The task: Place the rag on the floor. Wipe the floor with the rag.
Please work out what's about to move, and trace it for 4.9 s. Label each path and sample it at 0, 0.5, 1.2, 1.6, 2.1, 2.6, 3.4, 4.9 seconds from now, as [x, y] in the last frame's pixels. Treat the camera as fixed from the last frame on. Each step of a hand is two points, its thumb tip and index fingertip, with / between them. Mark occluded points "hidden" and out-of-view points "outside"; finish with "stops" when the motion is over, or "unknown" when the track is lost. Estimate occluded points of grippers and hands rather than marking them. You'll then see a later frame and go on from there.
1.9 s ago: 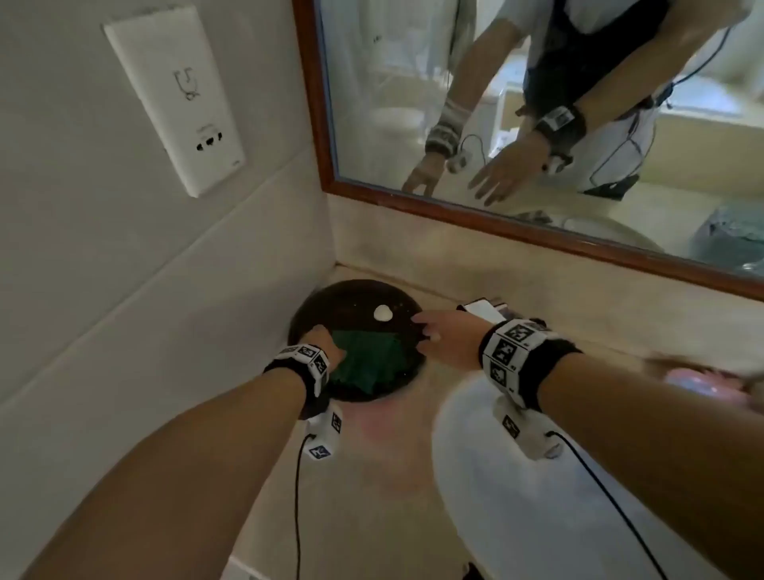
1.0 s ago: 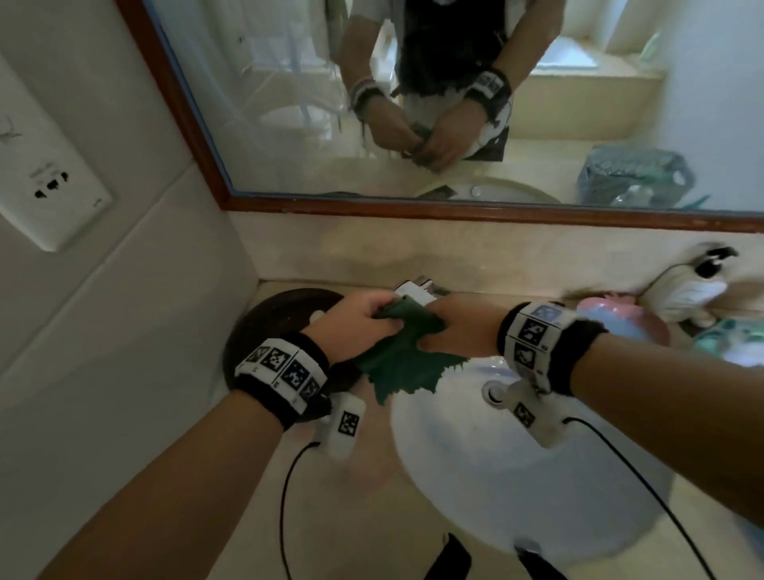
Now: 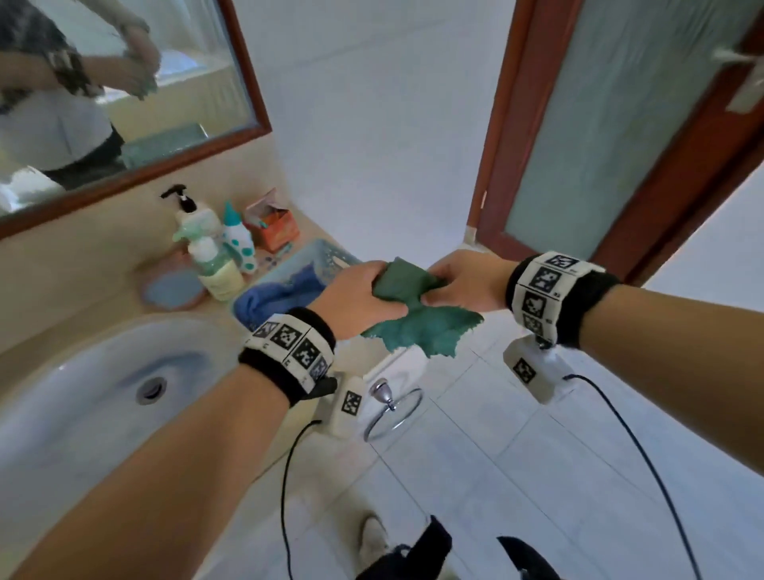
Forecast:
green rag: [415, 311] [514, 233] [550, 170] [525, 184] [522, 195] [486, 237] [470, 319] [442, 309]
left hand: [402, 307]/[397, 288] [502, 222]/[495, 216] [534, 178]/[521, 170] [502, 209]/[486, 205] [509, 224]/[485, 217] [489, 273]/[464, 270] [458, 327]/[438, 314] [448, 331]/[425, 315]
right hand: [421, 297]/[426, 304] [515, 211]/[526, 226] [553, 154]/[552, 166] [528, 168]/[531, 180] [521, 182]/[523, 191] [490, 229]/[496, 234] [472, 314]/[466, 307] [445, 317]/[435, 306]

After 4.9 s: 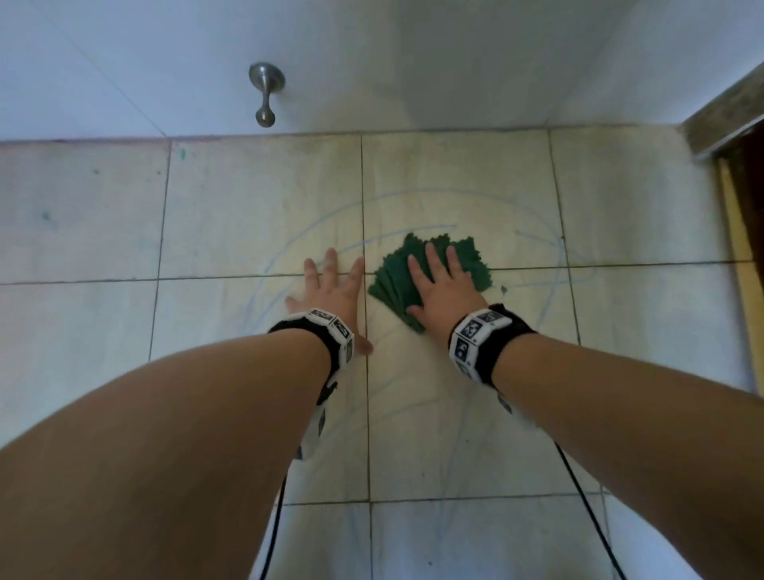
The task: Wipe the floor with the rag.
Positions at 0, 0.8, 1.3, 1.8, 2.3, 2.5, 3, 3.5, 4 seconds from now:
green rag: [427, 276] [413, 256] [515, 269] [584, 259] [447, 388] [531, 297] [474, 286] [551, 195] [589, 176]
right hand: [408, 306]/[413, 255] [392, 292]/[392, 240] [489, 303]/[504, 247] [550, 283]/[582, 235] [436, 442]/[424, 371] [504, 327]/[523, 270] [446, 321]/[462, 268] [516, 213]/[546, 179] [550, 192]/[585, 163]

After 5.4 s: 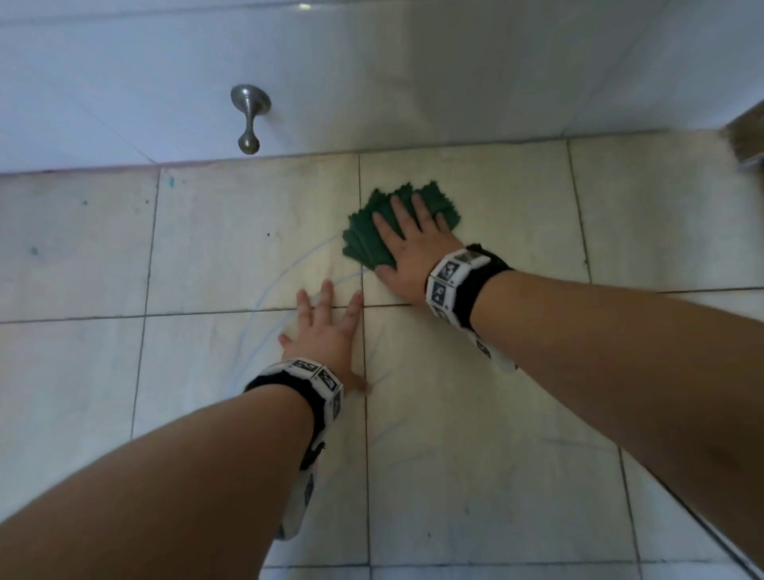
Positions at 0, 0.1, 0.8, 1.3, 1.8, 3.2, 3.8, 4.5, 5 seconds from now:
green rag: [398, 224] [406, 267] [408, 224] [430, 452] [700, 403] [608, 390] [390, 437] [413, 493] [382, 229]
left hand: [368, 389]/[357, 291] [369, 388]/[356, 292] [368, 389]/[356, 291] [367, 387]/[355, 289] [405, 454]/[412, 353] [403, 452]/[404, 350] [343, 454]/[318, 358] [345, 463]/[320, 355] [344, 463]/[321, 357]
right hand: [378, 267]/[378, 216] [386, 315]/[383, 257] [382, 266]/[388, 213] [422, 523]/[403, 448] [633, 408]/[699, 387] [559, 412]/[598, 365] [366, 494]/[368, 423] [394, 555]/[385, 479] [348, 267]/[367, 217]

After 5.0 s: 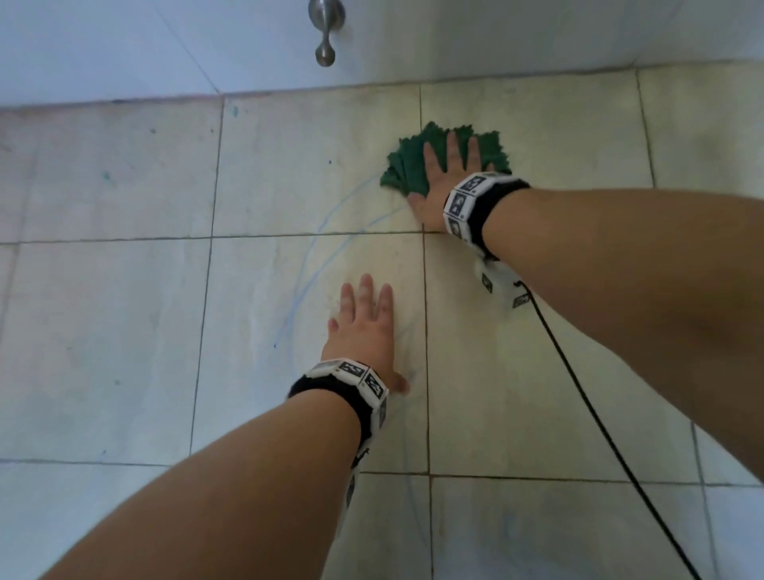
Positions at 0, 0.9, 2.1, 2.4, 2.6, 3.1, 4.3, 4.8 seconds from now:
green rag: [444, 161] [562, 422] [751, 457] [553, 458] [457, 462] [722, 509] [416, 343] [374, 277]
left hand: [404, 384]/[382, 283] [408, 388]/[389, 295] [409, 390]/[431, 343] [400, 447]/[421, 359] [396, 446]/[422, 360] [395, 451]/[421, 357] [422, 387]/[430, 319] [396, 320]/[382, 251]
right hand: [409, 199]/[428, 152] [520, 464]/[550, 393] [682, 454]/[760, 433] [503, 497]/[539, 428] [427, 525]/[434, 445] [642, 493]/[725, 480] [464, 383]/[475, 283] [464, 389]/[456, 269]

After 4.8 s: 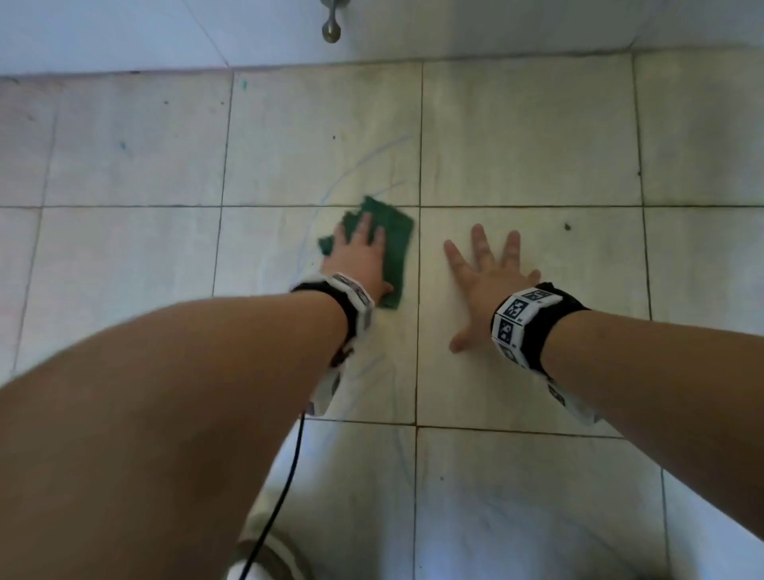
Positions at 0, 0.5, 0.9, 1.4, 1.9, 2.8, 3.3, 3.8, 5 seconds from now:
green rag: [372, 249] [393, 184] [396, 158] [296, 181] [364, 236] [424, 279] [293, 321] [283, 328] [274, 375]
left hand: [392, 289]/[381, 225] [411, 221]/[396, 159] [414, 198]/[407, 136] [326, 208]/[295, 155] [386, 269]/[378, 210] [442, 317]/[445, 263] [331, 353]/[304, 301] [315, 356]/[287, 302] [309, 407]/[282, 352]
right hand: [450, 352]/[449, 243] [447, 325]/[447, 216] [451, 324]/[444, 216] [447, 324]/[442, 215] [447, 327]/[442, 215] [442, 324]/[443, 213] [445, 329]/[440, 218] [461, 373]/[447, 266] [473, 395]/[446, 283]

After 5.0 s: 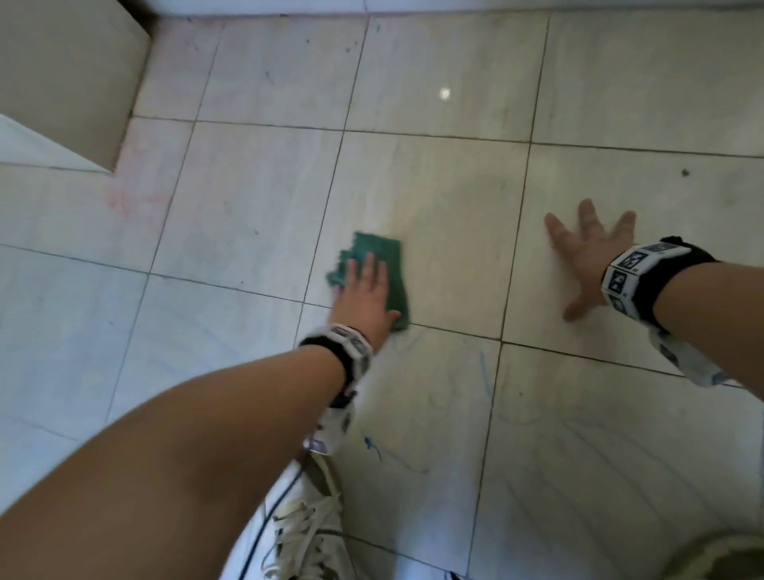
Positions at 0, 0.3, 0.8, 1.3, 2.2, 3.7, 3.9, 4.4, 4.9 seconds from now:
green rag: [370, 280] [504, 322] [315, 289] [528, 358] [498, 369] [342, 244] [364, 240] [493, 280] [363, 265]
left hand: [398, 314]/[380, 262] [511, 368]/[520, 309] [342, 320]/[324, 272] [517, 410]/[540, 351] [485, 416]/[511, 359] [370, 267]/[346, 228] [391, 265]/[369, 222] [512, 321]/[511, 265] [394, 288]/[370, 244]
right hand: [562, 322]/[547, 214] [559, 324]/[549, 214] [561, 324]/[548, 215] [564, 322]/[553, 216] [552, 329]/[547, 228] [553, 333]/[542, 227] [554, 332]/[543, 227] [548, 333]/[540, 226] [544, 333]/[535, 224]

